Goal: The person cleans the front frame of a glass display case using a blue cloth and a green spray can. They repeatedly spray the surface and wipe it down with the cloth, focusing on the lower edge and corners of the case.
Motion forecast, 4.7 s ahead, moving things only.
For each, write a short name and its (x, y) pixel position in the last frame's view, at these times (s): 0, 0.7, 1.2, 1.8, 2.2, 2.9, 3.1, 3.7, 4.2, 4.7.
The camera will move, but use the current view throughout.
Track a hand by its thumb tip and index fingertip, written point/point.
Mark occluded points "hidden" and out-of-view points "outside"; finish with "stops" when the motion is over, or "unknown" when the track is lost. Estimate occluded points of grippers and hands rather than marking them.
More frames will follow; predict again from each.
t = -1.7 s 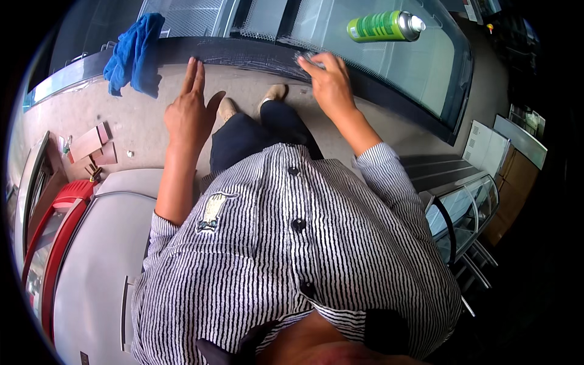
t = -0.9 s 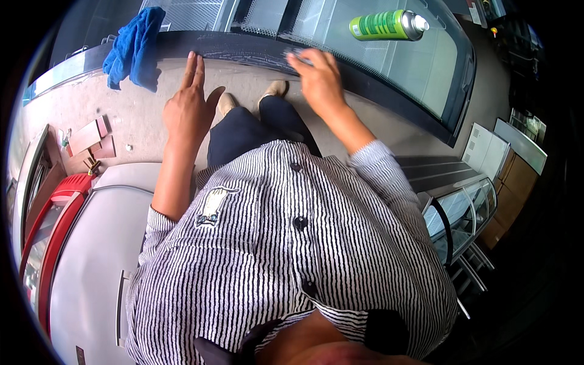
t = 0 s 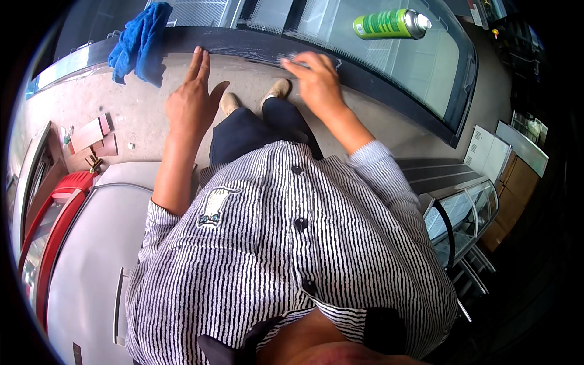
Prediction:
steel wool scrubber: (289, 60) (289, 55) (317, 59) (318, 64) (315, 69) (305, 64) (303, 64) (296, 61) (320, 69) (294, 59)
right hand: (303, 74)/(286, 62) (297, 63)/(285, 54) (324, 69)/(315, 56) (324, 74)/(316, 61) (316, 81)/(307, 67) (315, 79)/(301, 66) (315, 78)/(300, 66) (310, 77)/(295, 65) (331, 85)/(314, 70) (306, 73)/(291, 62)

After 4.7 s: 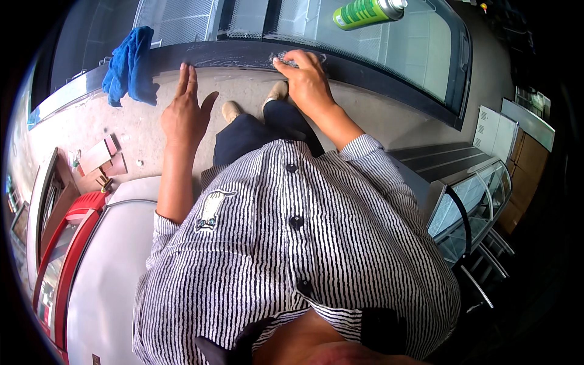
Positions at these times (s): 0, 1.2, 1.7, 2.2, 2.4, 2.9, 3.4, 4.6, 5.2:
blue cloth: (129, 67) (129, 67) (129, 67) (129, 67) (129, 67) (155, 31) (175, 37) (202, 102) (166, 142)
steel wool scrubber: (279, 59) (313, 60) (265, 59) (246, 37) (297, 43) (302, 46) (263, 50) (285, 74) (253, 61)
left hand: (212, 93)/(191, 66) (211, 94)/(190, 68) (203, 88)/(189, 69) (171, 80)/(166, 77) (166, 78)/(154, 68) (171, 42)/(156, 28) (189, 49)/(179, 32) (188, 91)/(202, 83) (149, 140)/(167, 124)
right hand: (294, 72)/(277, 63) (321, 72)/(306, 58) (277, 69)/(260, 59) (257, 47)/(244, 41) (294, 51)/(282, 41) (302, 53)/(290, 43) (273, 55)/(262, 47) (291, 79)/(287, 69) (260, 62)/(255, 59)

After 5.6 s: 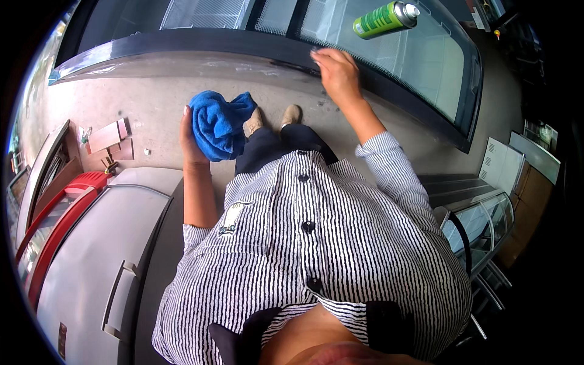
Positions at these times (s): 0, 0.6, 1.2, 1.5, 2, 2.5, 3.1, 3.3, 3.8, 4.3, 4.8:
blue cloth: (219, 124) (220, 122) (221, 112) (225, 111) (225, 112) (191, 54) (320, 84) (294, 111) (213, 119) (226, 86) (226, 68)
steel wool scrubber: (316, 56) (314, 53) (277, 39) (282, 40) (286, 40) (323, 64) (366, 90) (356, 79) (327, 65) (317, 51) (337, 67)
left hand: (183, 107)/(211, 98) (190, 98)/(219, 93) (199, 93)/(224, 86) (201, 90)/(228, 85) (206, 95)/(227, 92) (210, 45)/(193, 37) (330, 84)/(328, 69) (287, 96)/(291, 88) (192, 104)/(202, 98) (212, 62)/(216, 61) (220, 37)/(213, 38)
right hand: (318, 60)/(312, 53) (322, 61)/(310, 54) (288, 46)/(275, 39) (293, 48)/(281, 41) (296, 48)/(283, 43) (330, 67)/(323, 58) (371, 87)/(371, 75) (359, 76)/(358, 66) (331, 67)/(328, 62) (321, 56)/(323, 54) (333, 64)/(336, 64)

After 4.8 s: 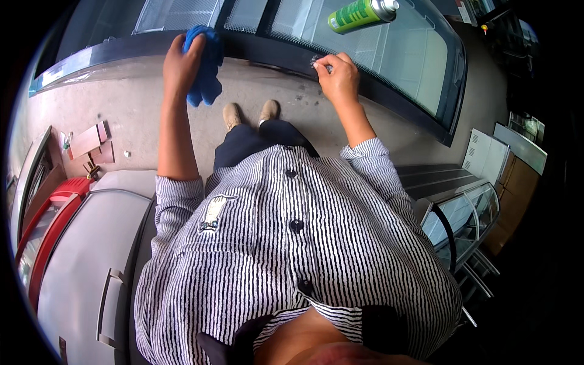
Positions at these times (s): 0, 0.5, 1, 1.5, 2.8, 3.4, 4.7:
blue cloth: (206, 64) (207, 64) (210, 64) (209, 64) (209, 62) (208, 62) (233, 105)
steel wool scrubber: (317, 64) (302, 49) (319, 67) (308, 59) (305, 54) (296, 53) (279, 52)
left hand: (200, 36)/(193, 38) (201, 36)/(194, 38) (204, 36)/(198, 38) (204, 34)/(197, 37) (204, 34)/(199, 35) (203, 33)/(198, 34) (228, 83)/(236, 81)
right hand: (313, 61)/(316, 61) (305, 53)/(309, 53) (318, 64)/(321, 65) (308, 62)/(312, 61) (307, 56)/(310, 56) (300, 54)/(302, 54) (288, 55)/(288, 53)

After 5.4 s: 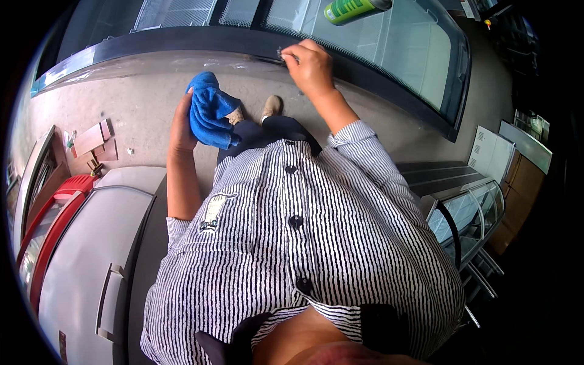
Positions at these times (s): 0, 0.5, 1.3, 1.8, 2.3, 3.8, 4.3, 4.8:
blue cloth: (212, 111) (203, 112) (204, 107) (207, 105) (193, 51) (287, 55) (396, 130) (301, 81)
steel wool scrubber: (283, 55) (309, 61) (302, 56) (312, 58) (325, 61) (405, 97) (433, 130) (432, 103)
left hand: (189, 91)/(207, 88) (175, 95)/(196, 86) (177, 94)/(201, 80) (184, 89)/(213, 80) (199, 40)/(188, 40) (297, 52)/(286, 41) (401, 134)/(397, 122) (305, 84)/(297, 72)
right hand: (290, 57)/(291, 55) (309, 62)/(310, 61) (302, 54)/(303, 54) (312, 56)/(312, 56) (325, 58)/(327, 55) (402, 95)/(400, 90) (428, 128)/(429, 123) (432, 99)/(431, 100)

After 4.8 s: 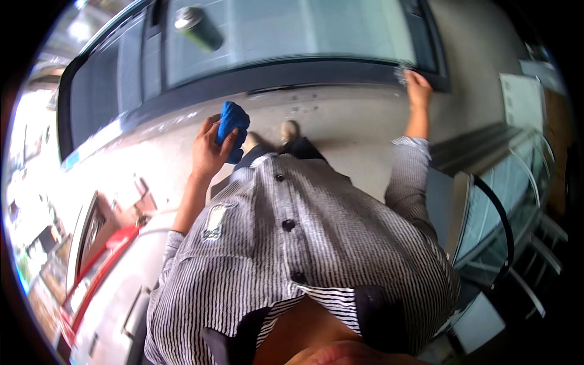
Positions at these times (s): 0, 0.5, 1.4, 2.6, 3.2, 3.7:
blue cloth: (233, 130) (185, 167) (191, 191) (186, 140) stops
green spray can: (199, 28) (199, 28) (260, 25) (290, 123) (310, 123) (349, 129)
left hand: (235, 131)/(228, 122) (178, 163)/(174, 162) (181, 187)/(178, 187) (181, 134)/(180, 130) stops
right hand: (405, 69)/(408, 71) (275, 41)/(288, 5) (246, 33)/outside (277, 113)/(278, 84) (294, 108)/(306, 82) (344, 107)/(374, 91)

